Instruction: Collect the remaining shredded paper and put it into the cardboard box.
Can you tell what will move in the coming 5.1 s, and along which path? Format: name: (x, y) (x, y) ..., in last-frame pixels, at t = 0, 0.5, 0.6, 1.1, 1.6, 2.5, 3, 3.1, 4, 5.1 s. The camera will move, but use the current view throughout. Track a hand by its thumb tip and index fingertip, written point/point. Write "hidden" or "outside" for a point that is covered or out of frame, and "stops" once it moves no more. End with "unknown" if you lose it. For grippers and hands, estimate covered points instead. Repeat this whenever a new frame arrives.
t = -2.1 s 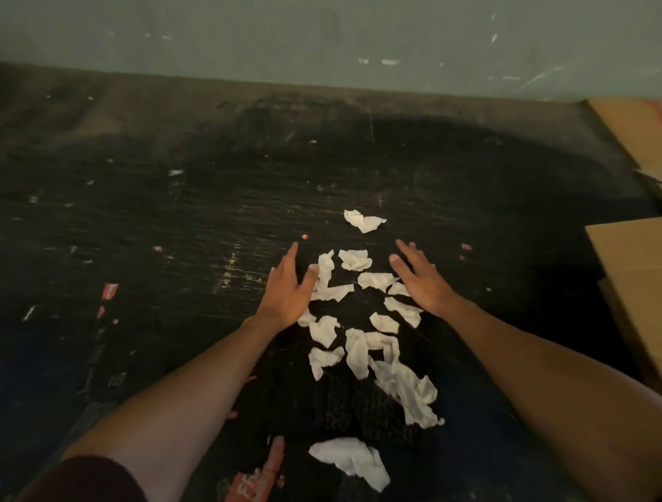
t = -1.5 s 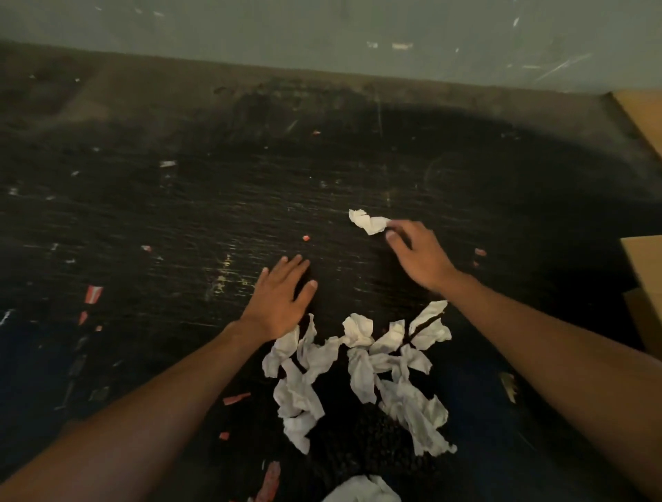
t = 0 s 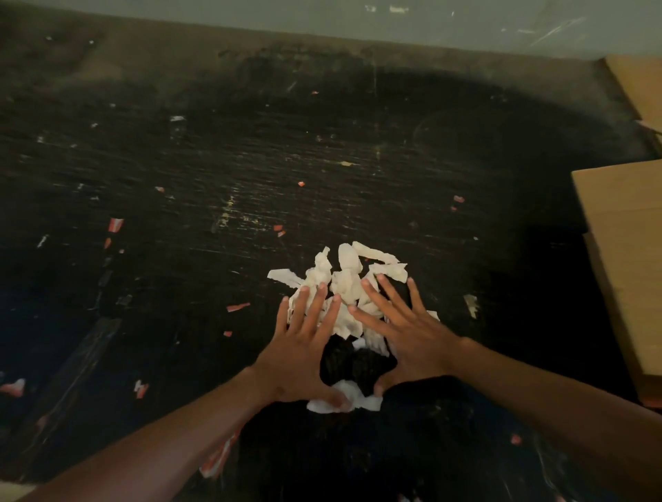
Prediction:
bunch of white and black shredded paper: (323, 300) (325, 293) (328, 293) (340, 270) (374, 262) (205, 272) (216, 277) (225, 269) outside outside
bunch of white and black shredded paper: (372, 305) (373, 299) (373, 306) (423, 268) (439, 287) (295, 301) (306, 306) (318, 293) outside outside
left hand: (353, 403)/(335, 294) (339, 322)/(332, 294) (327, 325)/(329, 299) (340, 269)/(333, 257) (375, 279)/(379, 258) (210, 259)/(214, 280) (225, 266)/(230, 283) (234, 254)/(236, 274) outside outside
right hand: (372, 389)/(352, 300) (371, 330)/(366, 302) (379, 333)/(374, 302) (410, 271)/(417, 282) (427, 288)/(432, 301) (302, 316)/(292, 277) (318, 317)/(313, 290) (331, 308)/(325, 280) outside outside

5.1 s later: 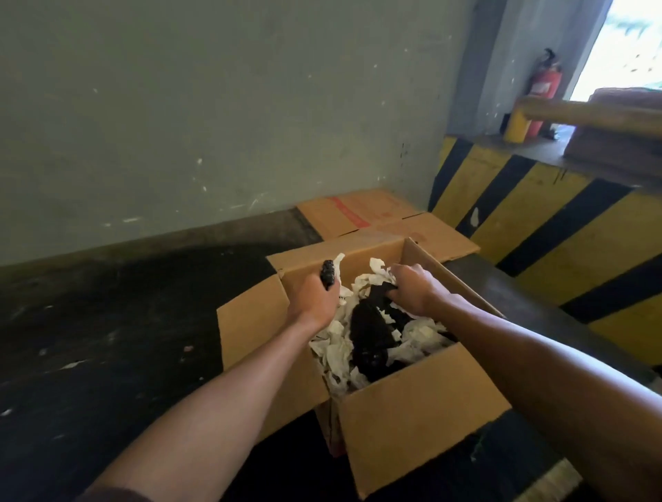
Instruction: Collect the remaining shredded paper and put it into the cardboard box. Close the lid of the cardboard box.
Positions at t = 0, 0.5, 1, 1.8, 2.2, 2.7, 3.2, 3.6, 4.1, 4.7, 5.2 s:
bunch of white and black shredded paper: (332, 275) (334, 330) (328, 341) (340, 321) (333, 320) stops
bunch of white and black shredded paper: (379, 282) (371, 303) (372, 312) (382, 312) (394, 316) stops
brown cardboard box with flaps: (374, 347) (374, 347) (374, 347) (374, 347) (374, 347) (374, 347) (374, 347) (369, 335) (302, 361) (281, 367) (286, 364)
left hand: (335, 274)/(332, 292) (363, 329)/(342, 310) (353, 367)/(344, 356) (383, 319)/(357, 303) (385, 335)/(356, 321) (378, 347)/(362, 349) (329, 345)/(309, 303) (317, 359)/(284, 320) (224, 397)/(206, 346) (102, 463)/(74, 499) (199, 371)/(176, 339)
right hand: (387, 289)/(389, 279) (376, 313)/(371, 302) (366, 334)/(356, 314) (384, 321)/(373, 307) (401, 318)/(387, 299) (411, 287)/(399, 285) (491, 317)/(487, 324) (502, 257)/(495, 255) (357, 383)/(350, 328) (319, 395)/(311, 360) (318, 385)/(308, 359)

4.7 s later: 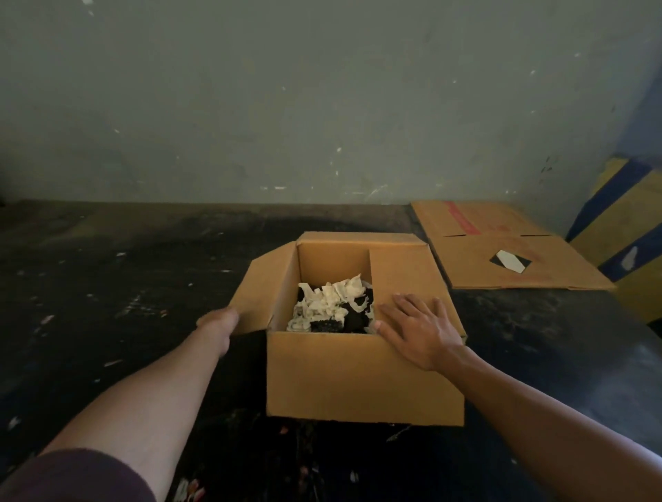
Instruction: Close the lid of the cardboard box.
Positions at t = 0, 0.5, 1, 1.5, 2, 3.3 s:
left hand: (238, 311)/(220, 327) (306, 263)/(298, 241) (337, 323)/(338, 310) (316, 290)/(319, 301) (292, 263)/(283, 263) (291, 263)/(274, 241)
right hand: (377, 321)/(380, 304) (379, 315)/(378, 303) (445, 337)/(417, 303) (451, 354)/(434, 322) (433, 275)/(445, 254) (425, 265)/(417, 249)

